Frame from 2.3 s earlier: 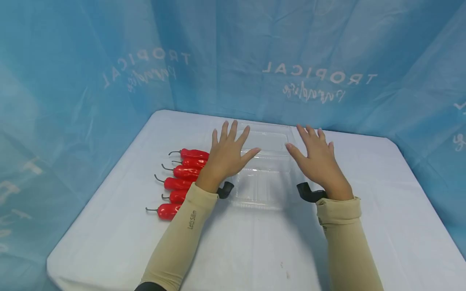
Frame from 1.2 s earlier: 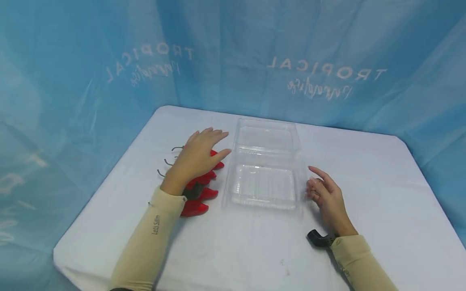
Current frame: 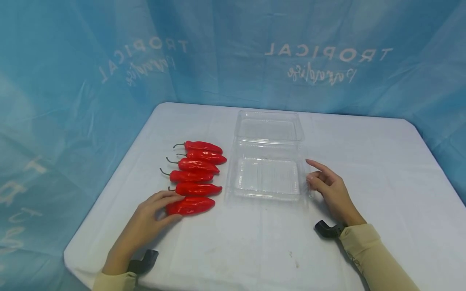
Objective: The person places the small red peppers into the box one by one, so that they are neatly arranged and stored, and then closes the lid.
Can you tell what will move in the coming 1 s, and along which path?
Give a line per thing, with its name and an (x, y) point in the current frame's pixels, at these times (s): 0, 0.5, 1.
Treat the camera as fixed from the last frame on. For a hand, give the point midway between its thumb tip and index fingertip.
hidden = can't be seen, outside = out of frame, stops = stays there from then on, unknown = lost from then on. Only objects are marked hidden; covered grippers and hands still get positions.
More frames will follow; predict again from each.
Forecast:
red pepper: (190, 206) (189, 202) (203, 183)
left hand: (178, 207) (176, 205) (188, 186)

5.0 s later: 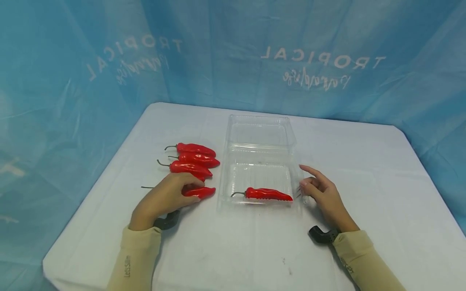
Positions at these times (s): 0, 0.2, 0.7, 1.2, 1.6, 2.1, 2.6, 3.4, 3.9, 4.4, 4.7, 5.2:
red pepper: (197, 193) (197, 193) (199, 187) (218, 174) (257, 172) (277, 177) (277, 186) (268, 183) stops
red pepper: (198, 191) (198, 191) (198, 191) (198, 191) (198, 191) (198, 191) (198, 191) (198, 191) (198, 191) (188, 192) stops
left hand: (198, 195) (198, 193) (200, 187) (216, 174) (254, 173) (276, 180) (277, 187) (246, 171) (193, 174) (174, 189) stops

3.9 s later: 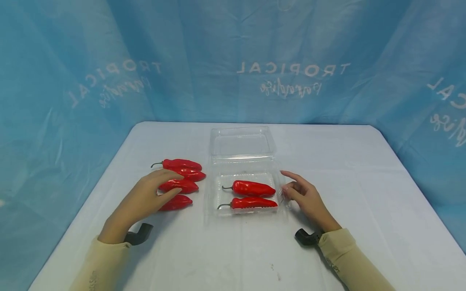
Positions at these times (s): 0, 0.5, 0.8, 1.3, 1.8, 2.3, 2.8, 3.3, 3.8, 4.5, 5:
red pepper: (175, 203) (166, 202) (168, 200) (169, 199) (178, 187) (206, 172) (231, 168) (251, 166) (253, 179) stops
left hand: (177, 186) (160, 204) (160, 205) (160, 203) (168, 189) (193, 176) (219, 171) (239, 169) (243, 180) (225, 169) (179, 168)

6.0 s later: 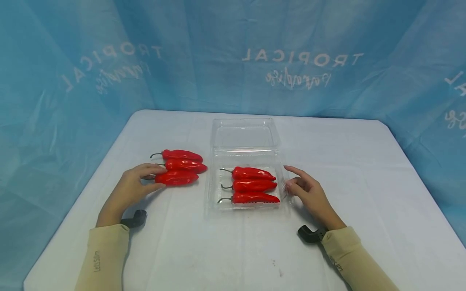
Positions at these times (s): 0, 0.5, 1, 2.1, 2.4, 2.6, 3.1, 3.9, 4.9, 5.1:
red pepper: (176, 179) (176, 178) (179, 170) (227, 173) (238, 180) (243, 181) (258, 186) stops
left hand: (161, 178) (159, 181) (162, 174) (210, 177) (222, 181) (227, 182) (241, 188) (200, 162) (174, 166) (174, 169)

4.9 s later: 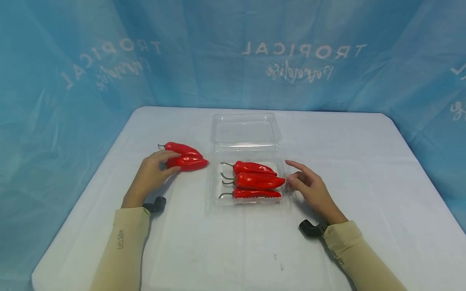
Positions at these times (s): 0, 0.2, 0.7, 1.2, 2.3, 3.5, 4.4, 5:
red pepper: (187, 163) (187, 165) (186, 158) (181, 153) (233, 158) (256, 167) stops
red pepper: (183, 150) (183, 150) (183, 150) (183, 150) (183, 150) (183, 150) (183, 150) (174, 155)
left hand: (175, 163) (175, 165) (172, 158) (166, 153) (218, 158) (239, 164) (169, 145) (165, 154)

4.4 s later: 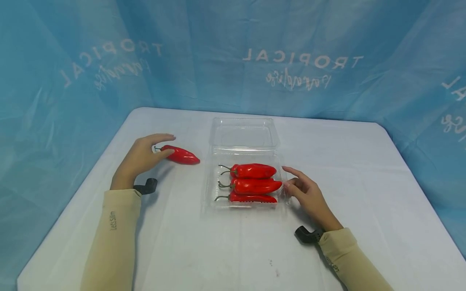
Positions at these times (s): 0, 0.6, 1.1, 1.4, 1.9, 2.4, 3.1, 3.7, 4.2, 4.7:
red pepper: (180, 155) (179, 158) (176, 151) (177, 139) (201, 137) (227, 147) (244, 156) (249, 159) stops
left hand: (169, 146) (164, 155) (162, 151) (162, 141) (186, 138) (212, 147) (229, 155) (233, 160) (232, 159) (203, 141)

